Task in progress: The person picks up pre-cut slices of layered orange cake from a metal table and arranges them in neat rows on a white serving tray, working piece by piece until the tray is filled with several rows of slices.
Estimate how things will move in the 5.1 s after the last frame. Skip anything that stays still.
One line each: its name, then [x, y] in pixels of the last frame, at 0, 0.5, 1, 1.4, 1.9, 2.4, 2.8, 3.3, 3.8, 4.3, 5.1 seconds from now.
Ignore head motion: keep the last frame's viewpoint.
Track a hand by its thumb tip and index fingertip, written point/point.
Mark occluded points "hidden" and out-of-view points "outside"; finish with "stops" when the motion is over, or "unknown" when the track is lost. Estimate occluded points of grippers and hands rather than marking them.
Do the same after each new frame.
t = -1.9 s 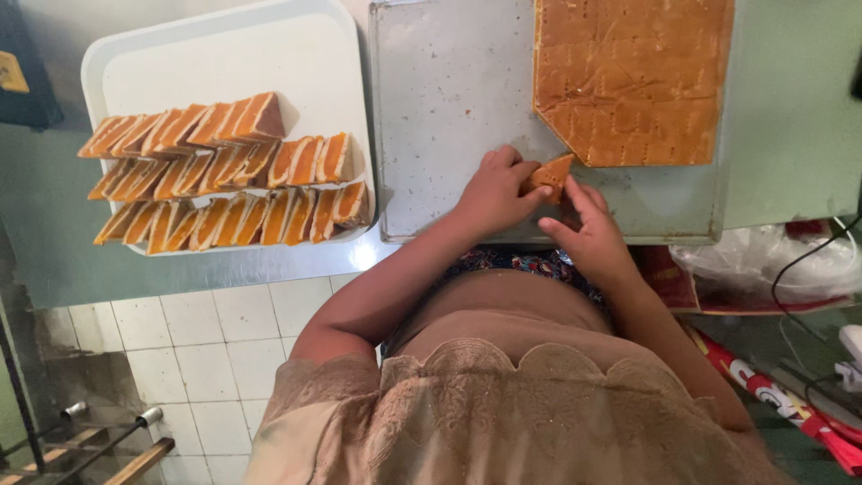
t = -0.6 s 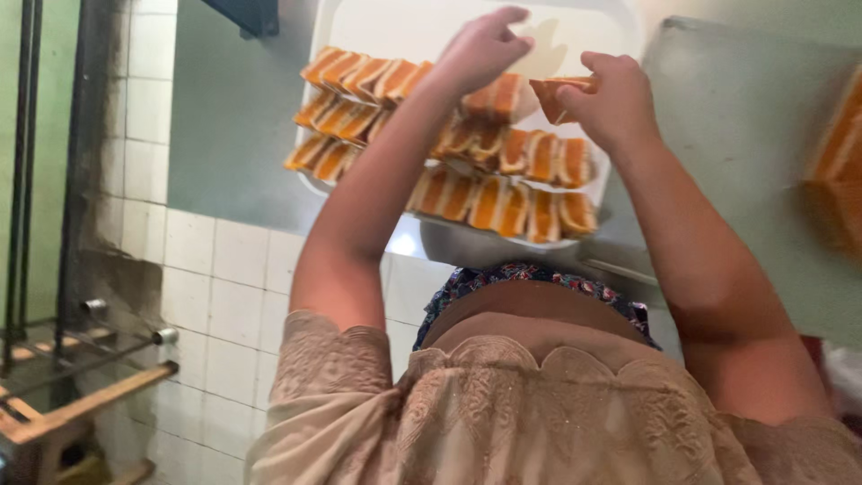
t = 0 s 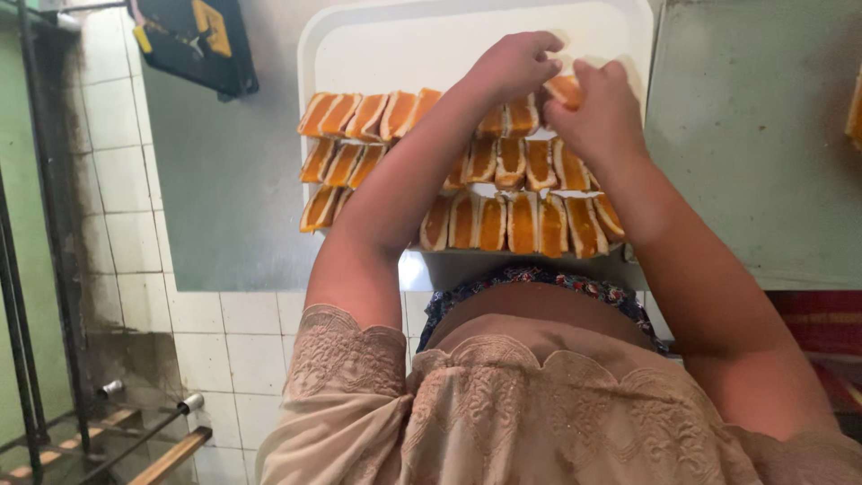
triangular orange cake slice: [564, 92] [553, 113] stops
triangular orange cake slice: outside outside outside outside outside [857, 165] [831, 176] [861, 174] [688, 102] [617, 69] [586, 113]
left hand: [564, 60]/[562, 38] [561, 70]/[541, 83] [650, 95]/[655, 70] [800, 183]/[857, 151] [782, 218]/[830, 166] [778, 175]/[793, 132] [741, 184]/[756, 121] [766, 201]/[834, 123] [643, 88]/[641, 97] [623, 21]/[589, 65] [609, 66]/[590, 71]
right hand: [554, 103]/[584, 61] [567, 68]/[556, 106] [719, 133]/[726, 110] [861, 198]/outside [825, 203]/[852, 167] [804, 203]/[823, 174] [771, 215]/[828, 164] [792, 196]/[808, 144] [679, 132]/[695, 72] [603, 95]/[630, 56] [611, 101]/[597, 108]

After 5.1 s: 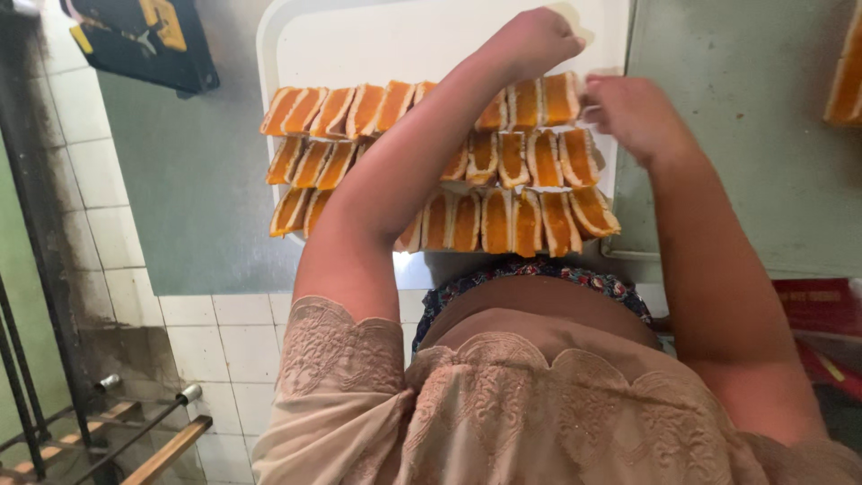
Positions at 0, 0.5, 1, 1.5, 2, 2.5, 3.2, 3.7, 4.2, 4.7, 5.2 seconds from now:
triangular orange cake slice: hidden hidden outside outside outside outside outside [732, 113] [663, 79] [603, 69] [634, 55]
triangular orange cake slice: hidden hidden outside outside outside outside outside [621, 174] [485, 179] [466, 176] [464, 180]
left hand: [586, 44]/[567, 49] [607, 48]/[606, 31] [790, 155]/[763, 143] [813, 191]/[844, 140] [813, 205]/outside [823, 195]/outside outside/[860, 108] [595, 167]/[589, 127] [477, 180]/[481, 147] [461, 179]/[465, 146] [459, 187]/[459, 145]
right hand: [588, 82]/[574, 89] [621, 107]/[615, 91] outside outside outside outside outside [728, 99]/[703, 65] [664, 82]/[696, 34] [601, 100]/[623, 34] [633, 76]/[645, 45]

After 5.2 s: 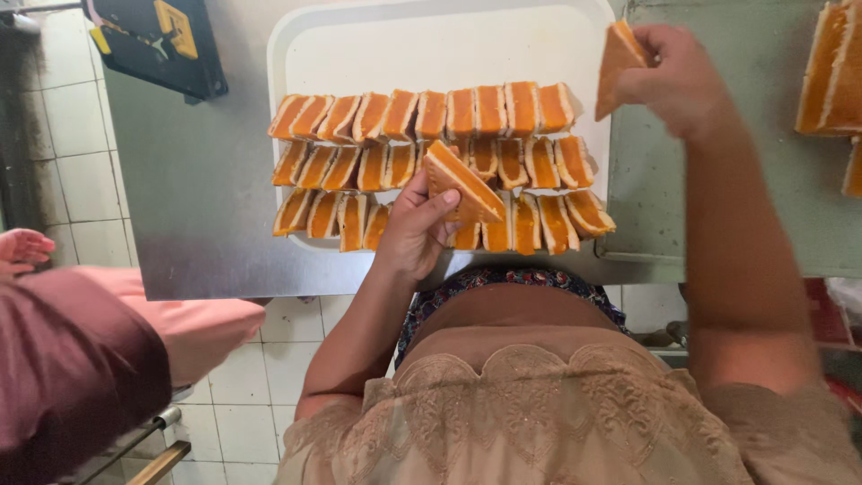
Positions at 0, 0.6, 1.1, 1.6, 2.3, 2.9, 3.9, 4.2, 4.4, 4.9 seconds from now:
triangular orange cake slice: [618, 67] [584, 110] [577, 91] [580, 105] stops
triangular orange cake slice: [461, 185] [495, 170] [501, 173] [499, 138] [354, 63] [353, 68] [321, 75] [279, 70] stops
left hand: [455, 193]/[454, 154] [486, 176]/[489, 145] [493, 180]/[490, 144] [490, 134]/[487, 103] [311, 36]/[318, 11] [328, 88]/[321, 36] [297, 92]/[311, 75] [279, 62]/[275, 29] [329, 52]/[329, 6] [775, 167]/[758, 150]
right hand: [617, 90]/[627, 62] [584, 125]/[603, 78] [574, 138]/[563, 93] [579, 103]/[544, 31] [360, 88]/[347, 50] [376, 56]/[357, 22] [315, 36]/[340, 63] [343, 18]/[346, 10] [485, 44]/[477, 19] outside

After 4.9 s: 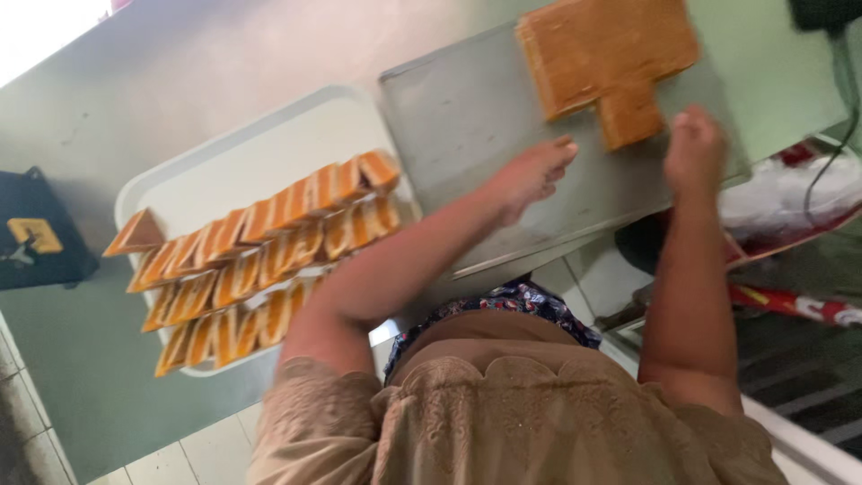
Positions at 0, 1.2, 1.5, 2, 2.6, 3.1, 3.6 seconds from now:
triangular orange cake slice: [641, 119] [611, 152] [542, 171] [273, 174] [243, 177] [244, 194] [219, 204]
triangular orange cake slice: [617, 115] [579, 154] [509, 189] [145, 290] [160, 261] [176, 219] [166, 226]
left hand: [573, 146]/[569, 135] [595, 165]/[586, 157] [510, 197]/[518, 182] [141, 303]/[159, 272] [144, 264]/[161, 247] [152, 220]/[180, 203] [143, 224]/[169, 207]
right hand: [678, 108]/[682, 109] [618, 147]/[605, 115] [559, 150]/[515, 148] [265, 187]/[276, 173] [238, 193]/[240, 138] [227, 186]/[242, 178] [201, 196]/[217, 175]

